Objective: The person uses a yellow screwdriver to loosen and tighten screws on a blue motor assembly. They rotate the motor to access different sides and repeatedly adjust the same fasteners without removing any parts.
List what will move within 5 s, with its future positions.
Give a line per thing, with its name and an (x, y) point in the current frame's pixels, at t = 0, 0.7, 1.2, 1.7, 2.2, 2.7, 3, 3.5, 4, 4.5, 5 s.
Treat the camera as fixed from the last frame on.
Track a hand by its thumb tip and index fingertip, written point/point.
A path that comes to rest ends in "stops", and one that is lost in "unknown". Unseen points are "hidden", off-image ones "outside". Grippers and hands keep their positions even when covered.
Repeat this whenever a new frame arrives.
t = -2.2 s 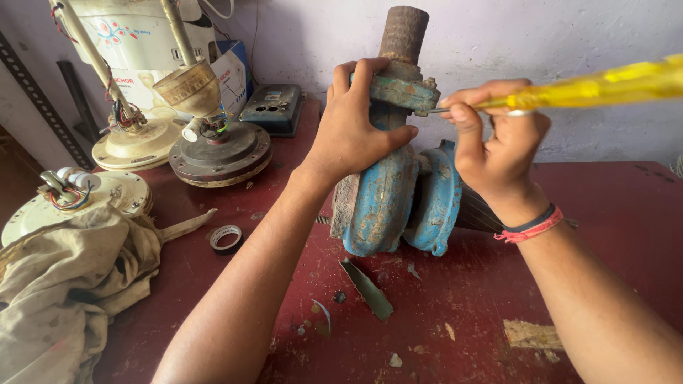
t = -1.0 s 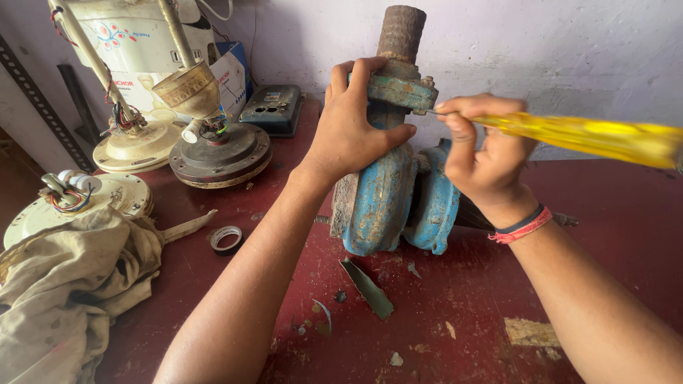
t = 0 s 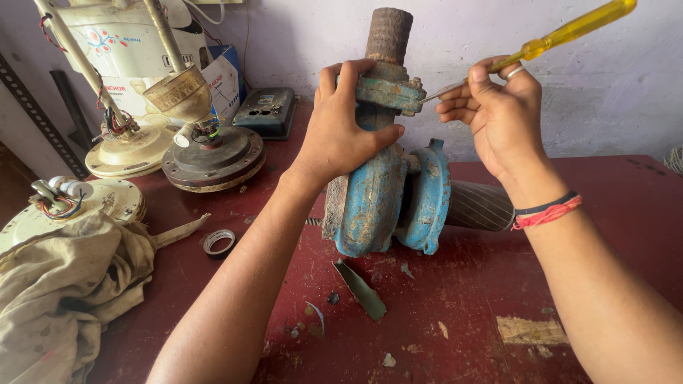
yellow screwdriver: (531, 50) (537, 67) (519, 75) (519, 74) (523, 68) (451, 48) (484, 33) (236, 8) (253, 18) (255, 28) (252, 32)
left hand: (397, 134)/(368, 61) (397, 134)/(368, 61) (398, 133)/(369, 60) (396, 133)/(367, 60) (395, 132)/(368, 61) (423, 115)/(424, 100) (438, 117)/(443, 126) (298, 35)/(315, 57) (315, 53)/(325, 71) (327, 64)/(329, 71) (327, 66)/(330, 75)
right hand: (477, 67)/(476, 70) (484, 71)/(482, 77) (466, 80)/(465, 86) (464, 80)/(464, 87) (466, 78)/(466, 84) (418, 92)/(417, 109) (425, 85)/(425, 94) (468, 110)/(462, 128) (429, 143)/(421, 146) (448, 113)/(436, 126) (418, 140)/(410, 145)

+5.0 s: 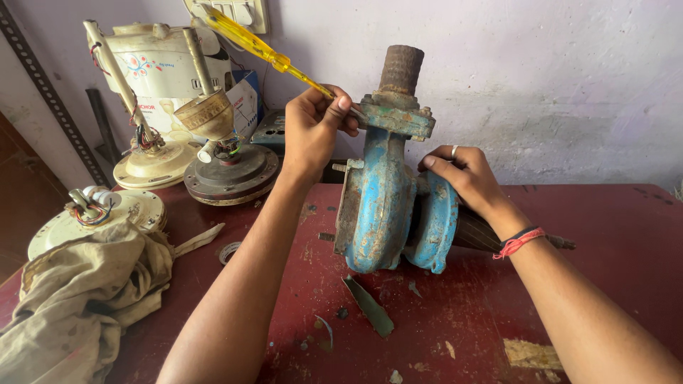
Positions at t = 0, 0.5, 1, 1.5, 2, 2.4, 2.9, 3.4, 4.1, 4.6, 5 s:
yellow screwdriver: (283, 64) (286, 62) (287, 57) (289, 55) (293, 53) (276, 53) (284, 53) (281, 50) (287, 44) (293, 45) (292, 43)

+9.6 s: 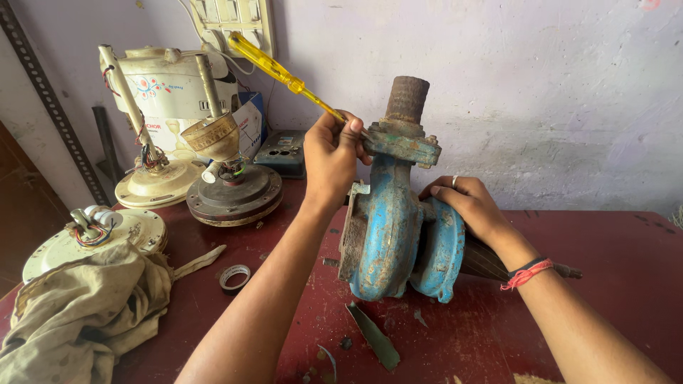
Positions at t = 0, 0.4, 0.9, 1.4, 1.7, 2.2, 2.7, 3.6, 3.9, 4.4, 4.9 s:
yellow screwdriver: (297, 86) (308, 81) (288, 88) (271, 93) (271, 95) (291, 101) (279, 105) (286, 99) (290, 99) (270, 98) (270, 103)
left hand: (359, 118)/(362, 127) (366, 124)/(367, 130) (357, 119)/(357, 128) (349, 115)/(348, 122) (348, 116)/(347, 121) (359, 124)/(357, 127) (359, 120)/(359, 126) (357, 117)/(353, 124) (359, 121)/(357, 127) (348, 112)/(346, 118) (346, 115)/(343, 122)

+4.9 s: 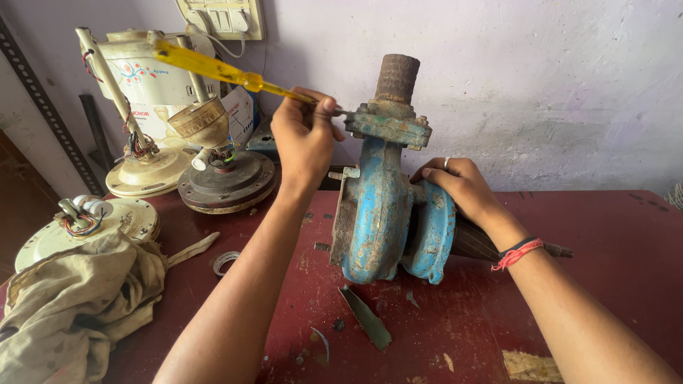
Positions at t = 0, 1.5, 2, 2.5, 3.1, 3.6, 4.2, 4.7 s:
yellow screwdriver: (254, 82) (272, 78) (260, 72) (287, 81) (270, 67) (271, 76) (327, 74) (409, 92)
left hand: (334, 95)/(332, 103) (346, 99)/(343, 103) (341, 94)/(340, 101) (356, 104)/(353, 110) (346, 97)/(345, 101) (345, 103)/(342, 109) (383, 121)/(380, 123) (429, 159)/(417, 159)
right hand: (428, 173)/(415, 182) (427, 174)/(414, 182) (428, 173)/(414, 181) (427, 173)/(414, 181) (427, 172)/(415, 180) (426, 174)/(415, 182) (427, 172)/(415, 182) (463, 125)/(451, 123)

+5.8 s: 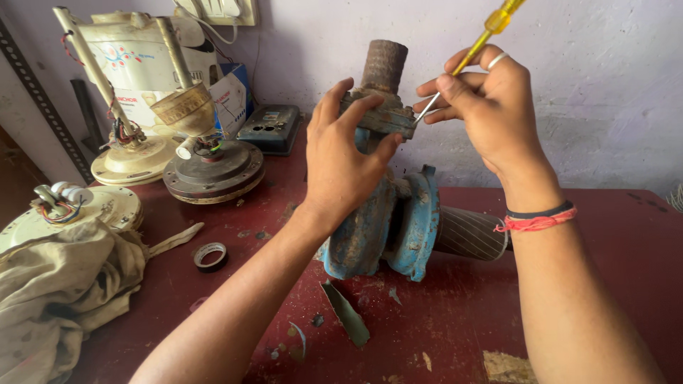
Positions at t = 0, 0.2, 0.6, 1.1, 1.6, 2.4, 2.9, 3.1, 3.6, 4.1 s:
yellow screwdriver: (494, 26) (506, 25) (515, 41) (516, 43) (511, 43) (509, 42) (518, 44) (515, 46) (519, 51) (509, 47)
right hand: (445, 76)/(450, 69) (447, 73)/(459, 63) (450, 88)/(458, 78) (447, 83)/(460, 74) (444, 87)/(456, 78) (445, 86)/(456, 78) (448, 85)/(459, 77) (446, 87)/(458, 79) (448, 86)/(461, 80) (442, 86)/(454, 82)

